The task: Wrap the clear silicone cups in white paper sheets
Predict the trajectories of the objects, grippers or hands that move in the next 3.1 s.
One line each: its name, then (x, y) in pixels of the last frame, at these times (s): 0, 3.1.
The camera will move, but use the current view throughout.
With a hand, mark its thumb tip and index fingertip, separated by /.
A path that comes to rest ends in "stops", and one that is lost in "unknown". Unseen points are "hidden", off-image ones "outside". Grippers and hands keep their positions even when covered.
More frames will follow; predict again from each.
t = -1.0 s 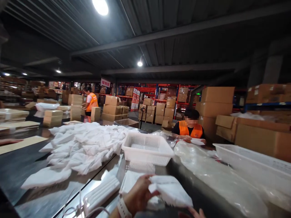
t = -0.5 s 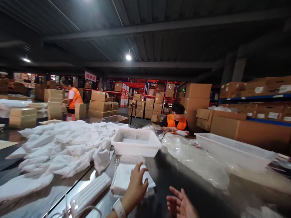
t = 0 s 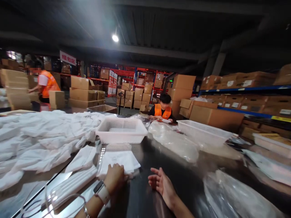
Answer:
white paper sheet: (120, 162) (150, 186)
left hand: (127, 173)/(124, 171) (143, 199)/(150, 202)

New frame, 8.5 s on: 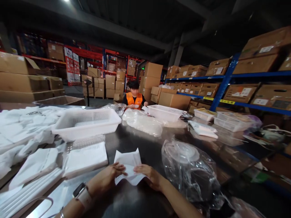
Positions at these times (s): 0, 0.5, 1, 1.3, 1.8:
white paper sheet: (129, 167) (131, 161) (129, 162) (129, 163) (132, 162)
left hand: (116, 182)/(129, 176) (124, 168)/(125, 170) (117, 157)/(115, 164) (116, 158)/(117, 164) (127, 164)/(129, 156)
right hand: (139, 178)/(132, 175) (141, 162)/(138, 168) (140, 158)/(145, 166) (140, 157)/(146, 166) (141, 157)/(143, 164)

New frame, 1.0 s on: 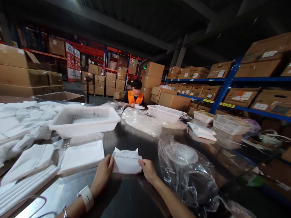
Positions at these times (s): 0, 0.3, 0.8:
left hand: (114, 156)/(113, 164) (113, 157)/(114, 163) (124, 164)/(127, 156)

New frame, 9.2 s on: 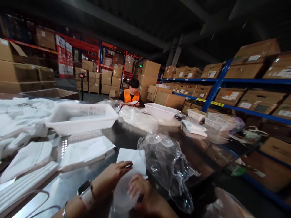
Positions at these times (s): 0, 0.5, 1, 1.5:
white paper sheet: (132, 165) (122, 154) (124, 154) (117, 158)
left hand: (125, 174)/(136, 169) (115, 173)/(131, 158) (117, 164)/(127, 155) (121, 169)/(130, 163)
right hand: (130, 198)/(131, 198) (133, 160)/(128, 161) unknown

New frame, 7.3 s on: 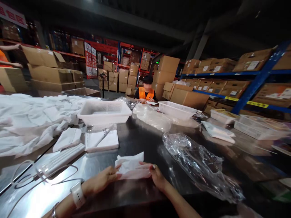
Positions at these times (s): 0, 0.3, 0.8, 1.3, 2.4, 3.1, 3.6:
white paper sheet: (132, 167) (132, 169) (133, 170) (139, 172) (145, 180) hidden hidden
left hand: (123, 174)/(120, 180) (124, 166)/(125, 172) (122, 165)/(120, 171) (135, 171)/(138, 161) (144, 190)/(147, 177) (105, 140)/(108, 135) (98, 136)/(95, 133)
right hand: (150, 165)/(138, 165) (145, 164)/(140, 169) (141, 160)/(144, 166) unknown

